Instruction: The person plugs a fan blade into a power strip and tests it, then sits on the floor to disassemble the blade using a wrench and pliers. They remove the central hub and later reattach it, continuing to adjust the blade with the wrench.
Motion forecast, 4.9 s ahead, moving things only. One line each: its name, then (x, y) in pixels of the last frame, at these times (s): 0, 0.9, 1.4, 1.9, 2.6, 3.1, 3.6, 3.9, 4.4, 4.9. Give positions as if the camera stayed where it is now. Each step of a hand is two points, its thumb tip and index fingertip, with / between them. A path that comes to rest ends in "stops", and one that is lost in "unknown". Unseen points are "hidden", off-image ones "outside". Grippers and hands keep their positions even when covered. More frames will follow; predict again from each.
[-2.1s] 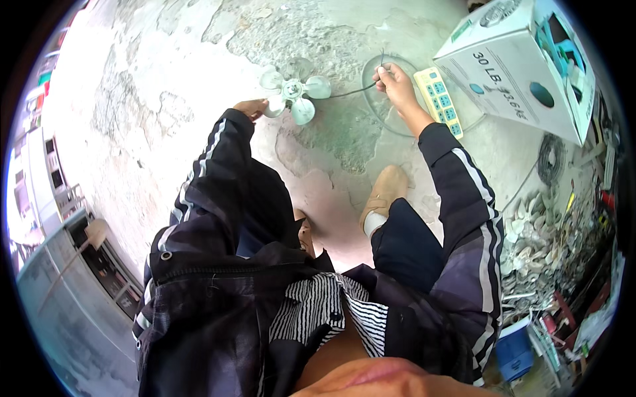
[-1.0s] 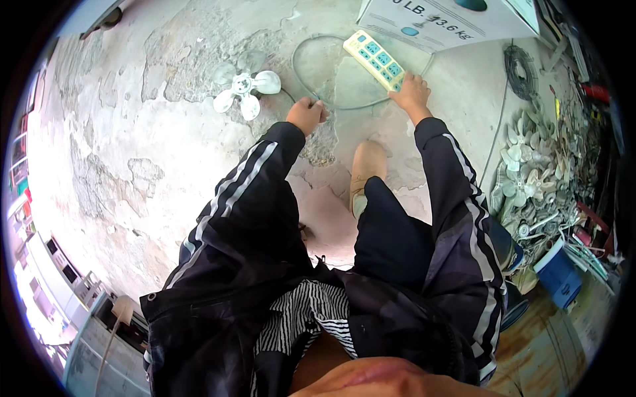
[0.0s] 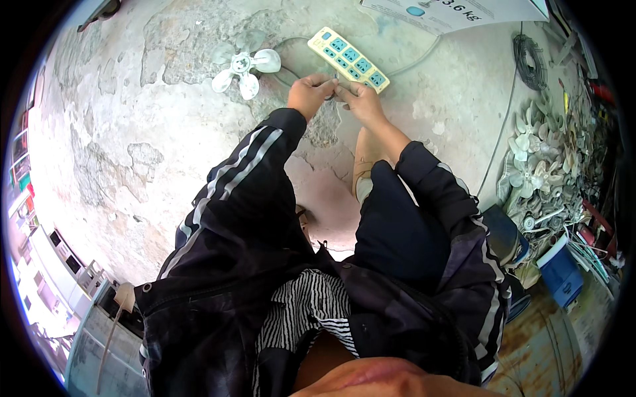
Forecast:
left hand: (335, 82)/(335, 84) (344, 71)/(345, 74) (352, 78)/(346, 77) (354, 71)/(344, 76) (349, 68)/(346, 71) (349, 69)/(348, 71) (347, 75)/(347, 74) (347, 84)/(346, 84) (347, 88)/(346, 83) (346, 74)/(344, 74)
right hand: (337, 86)/(334, 89) (350, 77)/(346, 78) (357, 73)/(355, 76) (367, 74)/(368, 73) (361, 71)/(362, 66) (365, 72)/(364, 68) (365, 73)/(364, 78) (360, 77)/(355, 65) (362, 78)/(360, 76) (356, 76)/(358, 70)

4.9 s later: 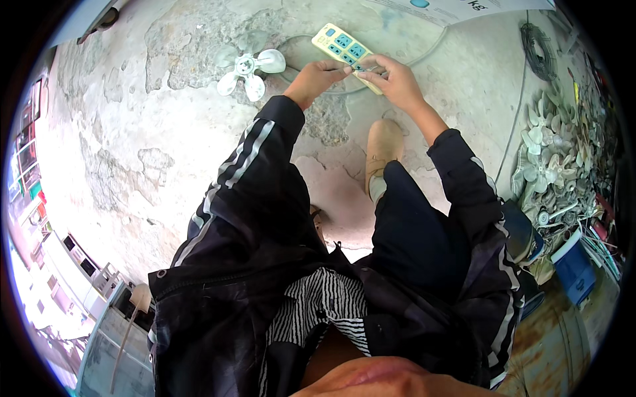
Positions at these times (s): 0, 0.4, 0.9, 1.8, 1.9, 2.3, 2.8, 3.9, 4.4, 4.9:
left hand: (353, 71)/(351, 71) (355, 73)/(354, 66) (353, 72)/(349, 67) (336, 50)/(335, 52) (339, 51)/(337, 52) (339, 52)/(337, 52) (340, 51)/(337, 47) (348, 54)/(341, 51) (348, 54)/(342, 53) (352, 59)/(348, 57)
right hand: (363, 73)/(365, 66) (369, 72)/(372, 71) (371, 66)/(374, 68) (373, 147)/(371, 143) stops

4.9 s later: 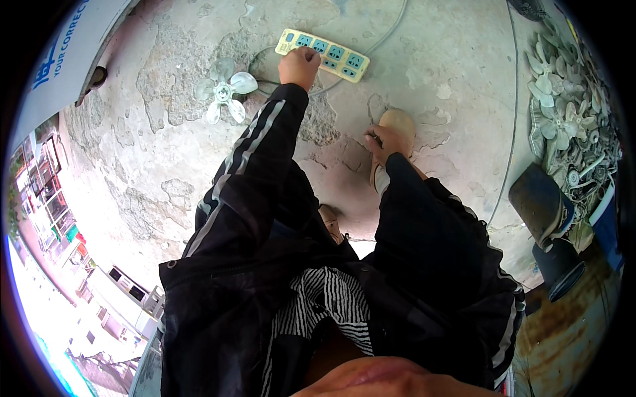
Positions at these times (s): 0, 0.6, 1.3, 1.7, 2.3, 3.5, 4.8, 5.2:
left hand: (317, 56)/(315, 55) (316, 60)/(309, 54) (313, 61)/(310, 55) (313, 62)/(310, 56) (313, 62)/(309, 57) (312, 63)/(309, 54) (307, 65)/(302, 63) (304, 67)/(298, 66)

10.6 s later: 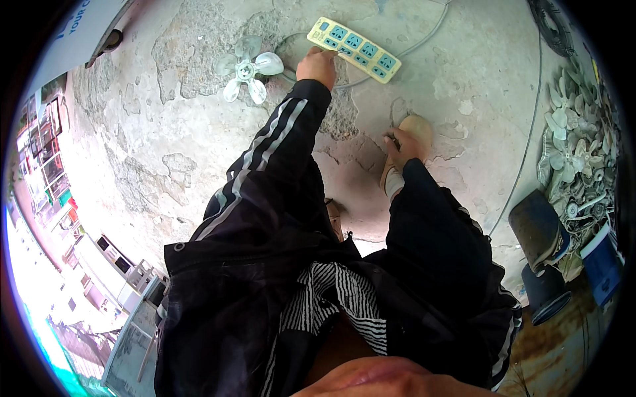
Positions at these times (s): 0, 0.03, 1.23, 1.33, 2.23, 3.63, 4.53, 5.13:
small fan motor with white blades and cord: (245, 70) (245, 70) (245, 70) (245, 70) (245, 70) (207, 104) (156, 377) outside
left hand: (331, 57)/(337, 54) (331, 57)/(336, 53) (333, 58)/(341, 53) (333, 60)/(340, 54) (337, 57)/(340, 53) (149, 117)/(156, 117) unknown
right hand: (387, 140)/(386, 135) (387, 140)/(386, 135) (388, 139)/(386, 134) (388, 139)/(387, 135) (389, 139)/(387, 135) (424, 226)/(421, 203) (447, 353)/(448, 352) (494, 330)/(495, 327)

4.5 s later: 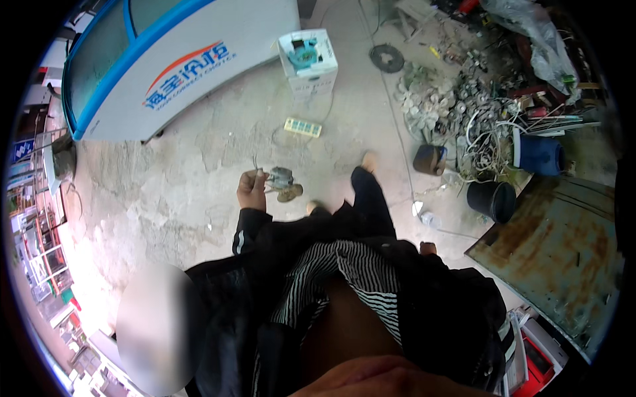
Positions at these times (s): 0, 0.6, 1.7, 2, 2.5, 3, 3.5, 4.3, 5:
small fan motor with white blades and cord: (282, 182) (322, 159) (376, 8) outside outside outside hidden hidden (481, 40)
left hand: (269, 168)/(270, 171) (294, 126)/(295, 130) outside outside outside outside (508, 0)/(507, 1) (496, 36)/(493, 36) (497, 42)/(496, 42)
right hand: (426, 249)/(428, 251) (438, 214)/(439, 214) (454, 136)/(454, 137) (452, 132)/(453, 137) (458, 114)/(459, 118) (504, 80)/(502, 84) (483, 86)/(478, 89) (479, 55)/(480, 59) (483, 52)/(483, 57)

